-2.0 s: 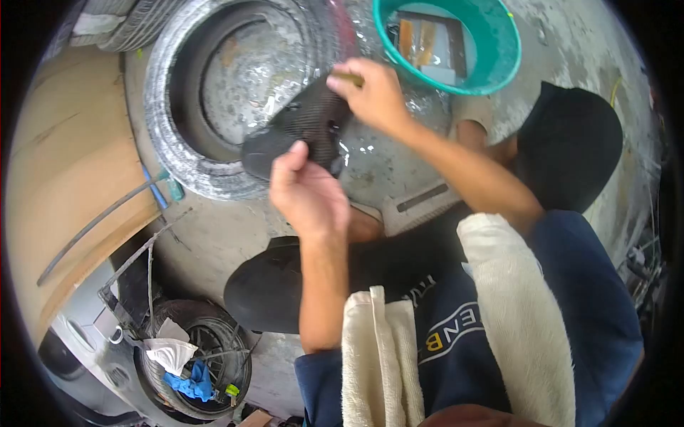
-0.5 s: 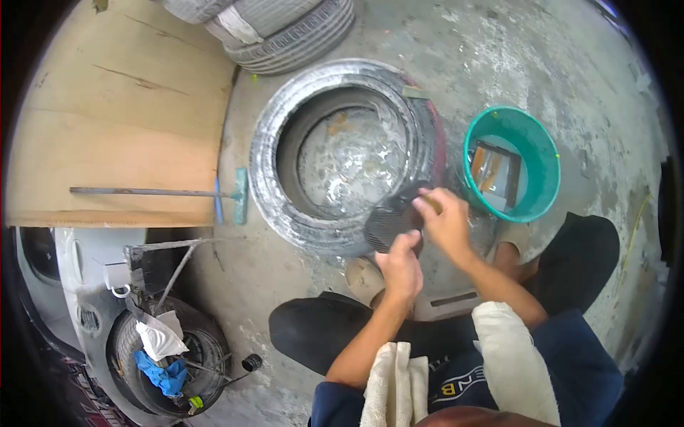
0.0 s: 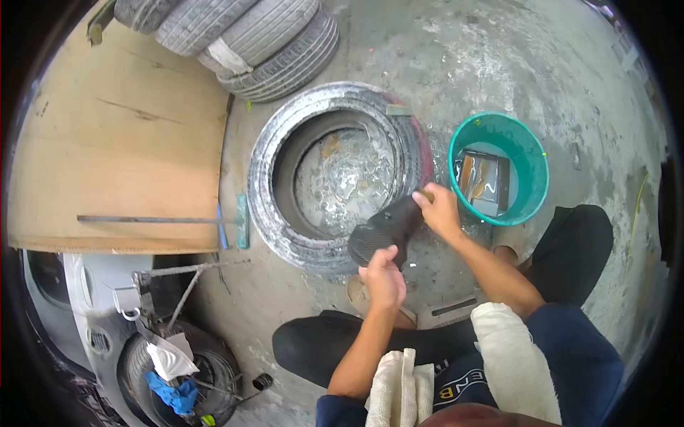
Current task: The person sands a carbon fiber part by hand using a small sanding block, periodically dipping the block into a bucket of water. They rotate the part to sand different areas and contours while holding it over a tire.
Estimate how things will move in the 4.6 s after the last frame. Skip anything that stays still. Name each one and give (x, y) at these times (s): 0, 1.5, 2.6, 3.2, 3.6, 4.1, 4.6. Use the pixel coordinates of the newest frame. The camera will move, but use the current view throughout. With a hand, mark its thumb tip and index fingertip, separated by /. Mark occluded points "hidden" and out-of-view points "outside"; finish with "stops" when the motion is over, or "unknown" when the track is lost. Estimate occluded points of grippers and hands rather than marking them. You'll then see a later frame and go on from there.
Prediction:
small sanding block: (425, 195) (422, 195) (410, 209) (420, 202) (425, 191) (413, 220) (429, 201)
left hand: (389, 247)/(380, 237) (392, 245)/(382, 234) (380, 244)/(381, 247) (408, 250)/(400, 238) (415, 251)/(398, 232) (383, 207)/(394, 207) (418, 223)/(417, 219)
right hand: (415, 197)/(420, 196) (410, 194)/(415, 195) (399, 207)/(408, 204) (409, 199)/(415, 197) (415, 187)/(424, 191) (402, 216)/(409, 216) (416, 200)/(421, 203)

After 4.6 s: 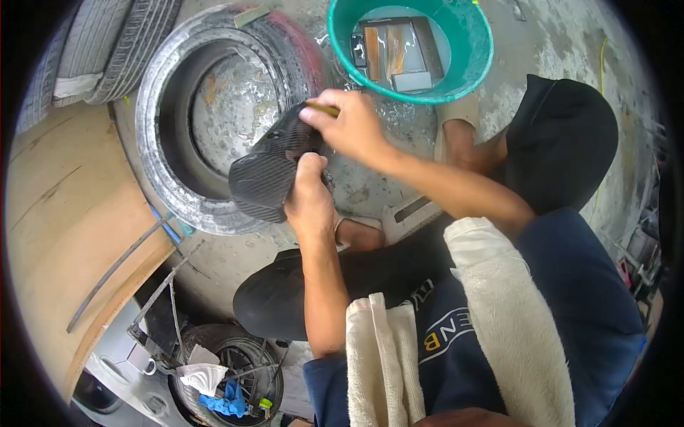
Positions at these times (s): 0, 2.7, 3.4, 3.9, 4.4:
black carbon fiber part: (276, 162) (308, 136) (270, 147) (292, 173) (280, 179)
small sanding block: (323, 108) (332, 70) (326, 143) (352, 95) (338, 69)
left hand: (312, 150)/(311, 143) (318, 159)/(313, 146) (301, 159)/(310, 160) (338, 192)/(341, 201) (326, 177)/(338, 192)
right hand: (305, 115)/(315, 113) (321, 73)/(336, 76) (308, 146)/(321, 131) (330, 94)/(337, 82) (314, 74)/(323, 71)

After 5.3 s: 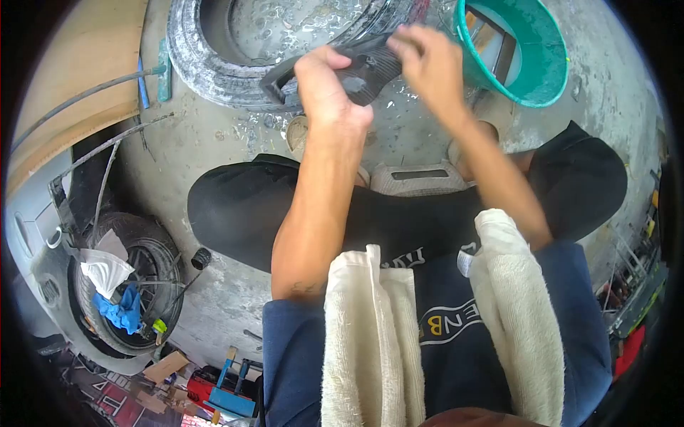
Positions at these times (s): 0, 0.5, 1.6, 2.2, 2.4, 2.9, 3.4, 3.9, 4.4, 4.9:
black carbon fiber part: (358, 68) (360, 64) (361, 53) (362, 49) (370, 44) (371, 47) (366, 45) (371, 43) (372, 49) (373, 53)
small sanding block: (406, 41) (417, 35) (413, 54) (411, 53) (427, 26) (420, 48) (414, 60) (436, 36) (420, 53) (420, 69)
left hand: (340, 50)/(340, 45) (335, 40)/(335, 37) (343, 29)/(345, 25) (350, 28)/(349, 27) (355, 30)/(355, 28) (351, 28)/(354, 29) (356, 27)/(354, 29) (355, 28)/(353, 30) (364, 33)/(361, 32) (359, 33)/(358, 32)
right hand: (396, 43)/(397, 39) (399, 37)/(407, 26) (395, 49)/(401, 40) (403, 47)/(408, 36) (416, 28)/(421, 31) (412, 43)/(419, 42) (404, 55)/(409, 52) (419, 31)/(425, 24) (412, 45)/(418, 50) (407, 57)/(415, 70)

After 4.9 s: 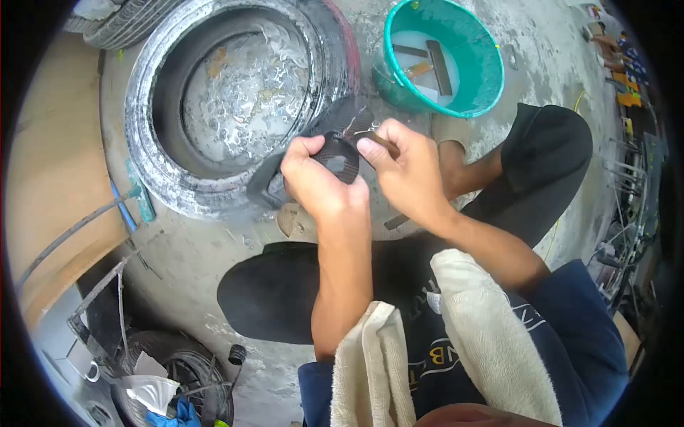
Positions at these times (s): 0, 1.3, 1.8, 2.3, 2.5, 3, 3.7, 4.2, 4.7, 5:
small sanding block: (377, 142) (370, 95) (376, 144) (378, 109) (379, 97) (389, 146) (379, 120) (375, 125) (370, 99) (377, 101)
left hand: (315, 133)/(313, 130) (317, 133)/(317, 129) (319, 135)/(316, 136) (321, 133)/(318, 140) (318, 134)/(317, 137) (323, 135)/(319, 141) (323, 136)/(321, 141) (327, 137)/(321, 144) (322, 138)/(319, 139) (320, 138)/(319, 131)
right hand: (363, 137)/(374, 144) (359, 92)/(372, 97) (363, 140)/(376, 144) (363, 107)/(377, 115) (364, 97)/(377, 104) (366, 134)/(383, 142) (364, 117)/(377, 123) (363, 123)/(371, 119) (361, 98)/(370, 102) (365, 100)/(377, 104)

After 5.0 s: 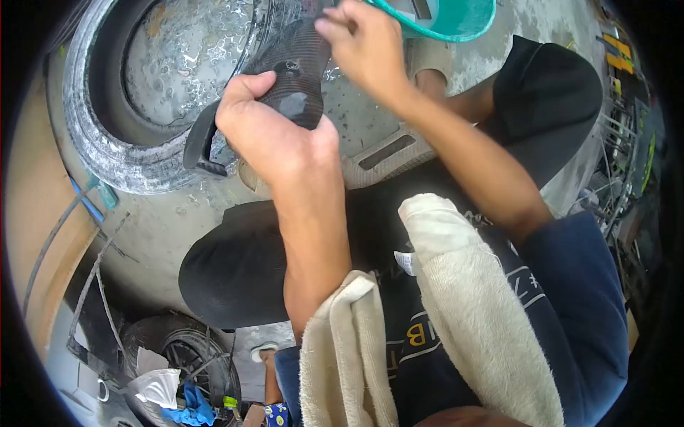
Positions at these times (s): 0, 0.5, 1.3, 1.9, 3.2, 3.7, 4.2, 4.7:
black carbon fiber part: (289, 77) (282, 82) (277, 81) (281, 67) (286, 42) (290, 42) (275, 60) (272, 58)
small sanding block: (338, 19) (343, 55) outside outside (337, 30) (331, 11) (335, 45) (334, 38)
left hand: (259, 67)/(258, 60) (256, 70)/(258, 59) (248, 83)/(244, 67) (260, 55)/(258, 47) (277, 33)/(271, 34) (278, 33)/(275, 36) (255, 48)/(249, 50) (255, 53)/(249, 52)
right hand: (322, 19)/(338, 22) (323, 43)/(335, 37) outside outside (320, 25)/(325, 18) (313, 8)/(332, 18) (315, 33)/(332, 38) (319, 34)/(334, 39)

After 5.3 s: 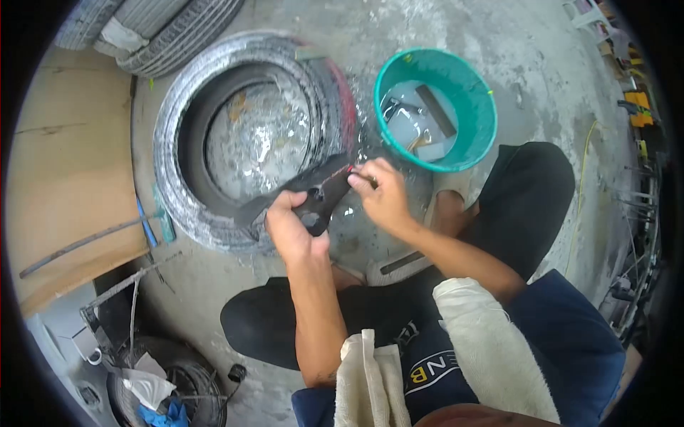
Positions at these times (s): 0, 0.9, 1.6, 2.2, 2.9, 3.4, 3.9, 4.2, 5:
small sanding block: (363, 177) (365, 166) (358, 153) (355, 149) (366, 162) (367, 171) (367, 158) (364, 160) (356, 143)
left hand: (296, 189)/(294, 185) (280, 170)/(278, 172) (274, 172)/(272, 175) (282, 168)/(278, 170) (273, 164)/(268, 169) (275, 167)/(270, 170) (273, 167)/(268, 172) (278, 166)/(272, 171) (285, 167)/(279, 172)
right hand: (352, 173)/(359, 172) (347, 156)/(352, 156) (349, 134)/(356, 121) (348, 143)/(355, 131) (361, 130)/(362, 135) (360, 151)/(367, 161) (355, 151)/(362, 151) (357, 135)/(364, 140) (340, 145)/(348, 150)

